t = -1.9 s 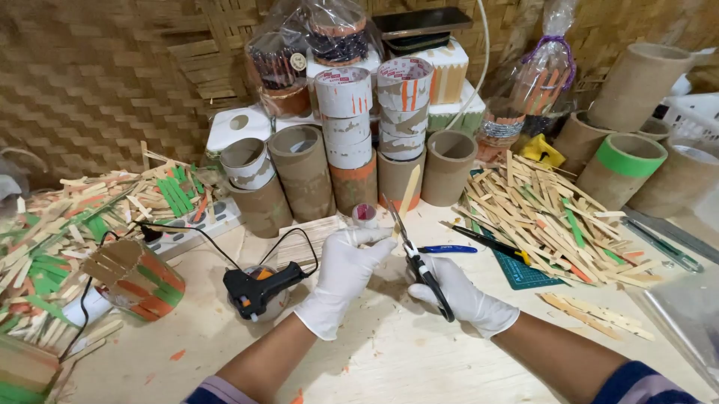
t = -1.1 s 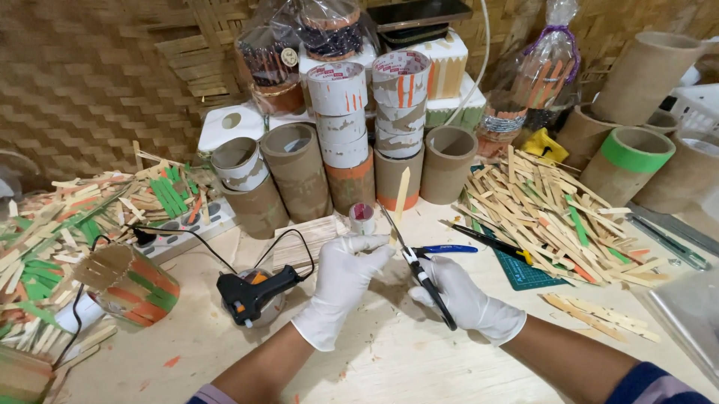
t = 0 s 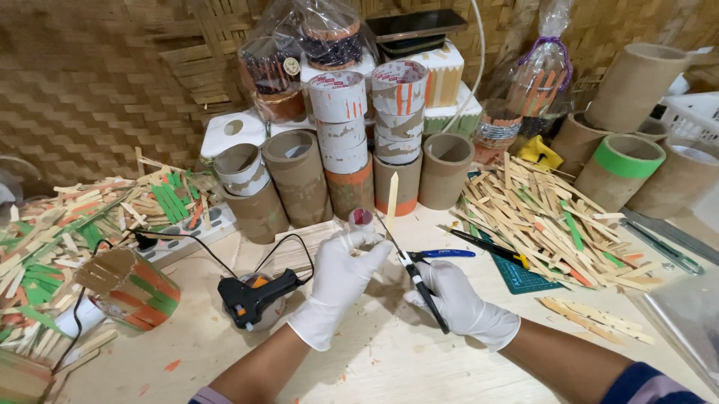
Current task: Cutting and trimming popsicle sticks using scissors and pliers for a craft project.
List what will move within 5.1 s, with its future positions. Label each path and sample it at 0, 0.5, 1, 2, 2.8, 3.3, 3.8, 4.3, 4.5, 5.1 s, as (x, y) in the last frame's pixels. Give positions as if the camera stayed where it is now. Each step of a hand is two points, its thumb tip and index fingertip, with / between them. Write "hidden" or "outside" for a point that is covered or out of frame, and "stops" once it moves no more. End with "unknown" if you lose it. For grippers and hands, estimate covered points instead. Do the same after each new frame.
black and white scissors: (411, 269) (415, 273) (416, 268) (417, 269) (424, 257) (418, 265) stops
pointed wooden popsicle stick: (391, 209) (383, 202) (400, 210) (395, 210) (404, 219) (392, 234) stops
right hand: (404, 295)/(420, 293) (418, 304)/(416, 296) (414, 296)/(425, 296) (412, 296)/(426, 296) (422, 283)/(425, 282) (412, 293)/(424, 293) (409, 291)/(424, 293) (408, 288)/(429, 297) (409, 290)/(415, 297) (416, 306)/(427, 296)

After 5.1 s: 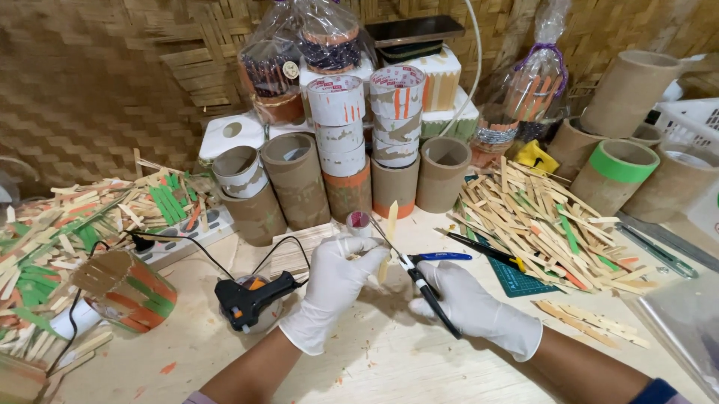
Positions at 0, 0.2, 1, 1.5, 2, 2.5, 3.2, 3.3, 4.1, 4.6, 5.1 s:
black and white scissors: (412, 272) (412, 271) (412, 272) (410, 272) (420, 259) (423, 254) (417, 274) (432, 263) (428, 250) (416, 268) (416, 266)
pointed wooden popsicle stick: (388, 241) (387, 241) (386, 242) (378, 233) (391, 249) (383, 316) (374, 289) (378, 266) (379, 246) (386, 263) (386, 264)
left hand: (382, 251)/(382, 259) (383, 251)/(381, 262) (383, 253)/(386, 257) (369, 243)/(376, 248) (389, 253)/(390, 247) (387, 246)/(384, 237) (305, 219)/(296, 199) (305, 221)/(296, 202) (386, 250)/(385, 238) (389, 257)/(386, 246) (391, 256)/(390, 245)
right hand: (414, 308)/(425, 298) (404, 305)/(423, 295) (409, 304)/(413, 290) (410, 308)/(427, 294) (412, 295)/(424, 298) (410, 280)/(416, 279) (412, 288)/(417, 279) (412, 274)/(418, 266) (417, 279)/(419, 280) (413, 297)/(418, 302) (412, 301)/(424, 307)

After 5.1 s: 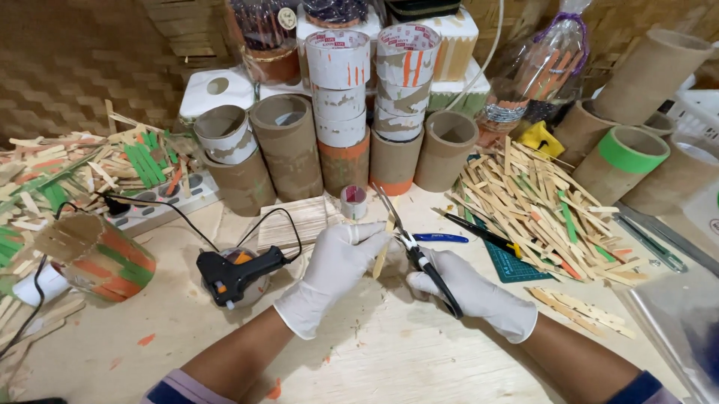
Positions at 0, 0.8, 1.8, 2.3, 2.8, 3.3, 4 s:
pointed wooden popsicle stick: (383, 246) (386, 240) (388, 260) stops
right hand: (408, 284)/(419, 291) (402, 279)/(421, 278) (406, 292)/(417, 284) (397, 294)/(418, 277) (411, 292)/(412, 284) (404, 287)/(415, 283) (403, 290)/(421, 280)

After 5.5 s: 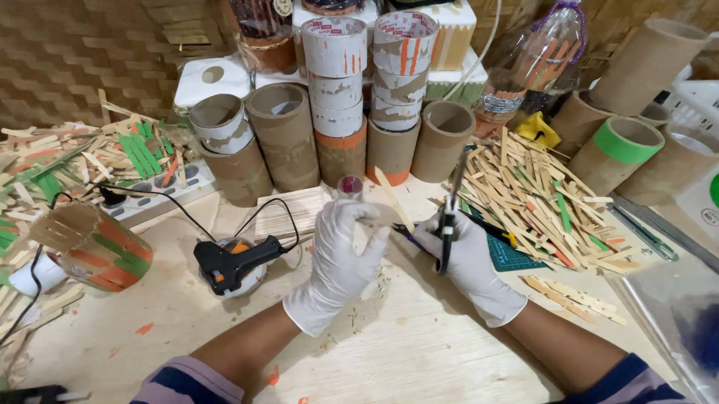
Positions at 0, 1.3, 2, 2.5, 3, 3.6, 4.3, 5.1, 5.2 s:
black and white scissors: (448, 218) (407, 246) stops
pointed wooden popsicle stick: (394, 201) (398, 188) (399, 188) (398, 191) (398, 191) (395, 190) stops
right hand: (409, 233)/(424, 235) (390, 282)/(401, 284) (392, 280)/(408, 278) (392, 282)/(415, 282) (391, 281)/(417, 281) (396, 280)/(415, 278) (388, 280)/(410, 265) (399, 278)/(412, 273) (399, 277)/(413, 273)

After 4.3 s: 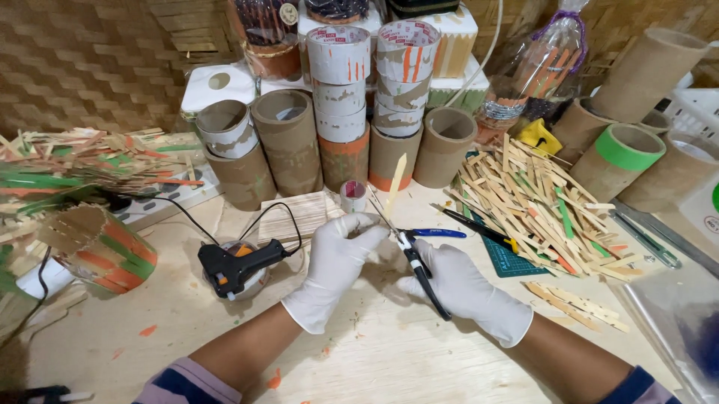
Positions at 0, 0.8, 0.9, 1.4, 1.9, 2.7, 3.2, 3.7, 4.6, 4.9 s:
pointed wooden popsicle stick: (394, 191) (395, 195) (395, 195) (393, 195) (387, 188) (395, 212) (389, 221) (389, 225) (389, 224) (378, 213)

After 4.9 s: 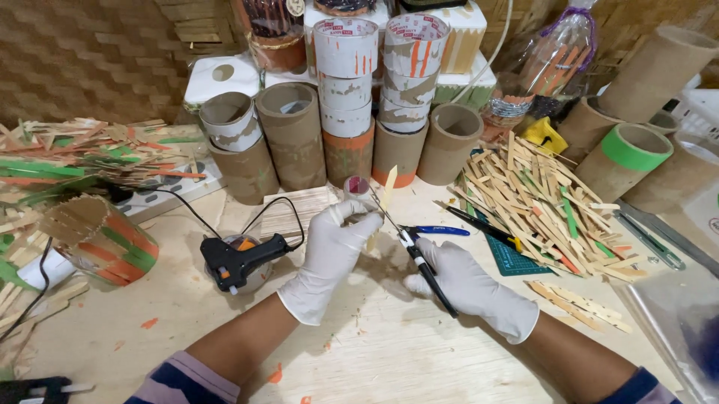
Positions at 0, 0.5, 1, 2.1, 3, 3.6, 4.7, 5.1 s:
black and white scissors: (411, 248) (417, 246) (415, 247) (416, 237) (384, 264) stops
pointed wooden popsicle stick: (382, 209) (393, 222) (392, 223) (344, 190) (367, 234) (357, 236) (367, 226) (322, 224)
blue-handled cutting pliers: (436, 230) (436, 230) (436, 230) (436, 230) (436, 230) (436, 230) (452, 222) (499, 191)
left hand: (381, 219)/(379, 209) (396, 227)/(389, 216) (396, 230)/(389, 221) (348, 199)/(347, 190) (367, 247)/(362, 239) (358, 250)/(354, 242) (402, 276)/(408, 272) (325, 238)/(328, 238)
right hand: (398, 286)/(417, 271) (400, 287)/(408, 274) (403, 284)/(415, 274) (406, 262)/(420, 253) (435, 250)/(443, 229) (449, 238)/(453, 226) (438, 240)/(435, 231) (480, 207)/(479, 189)

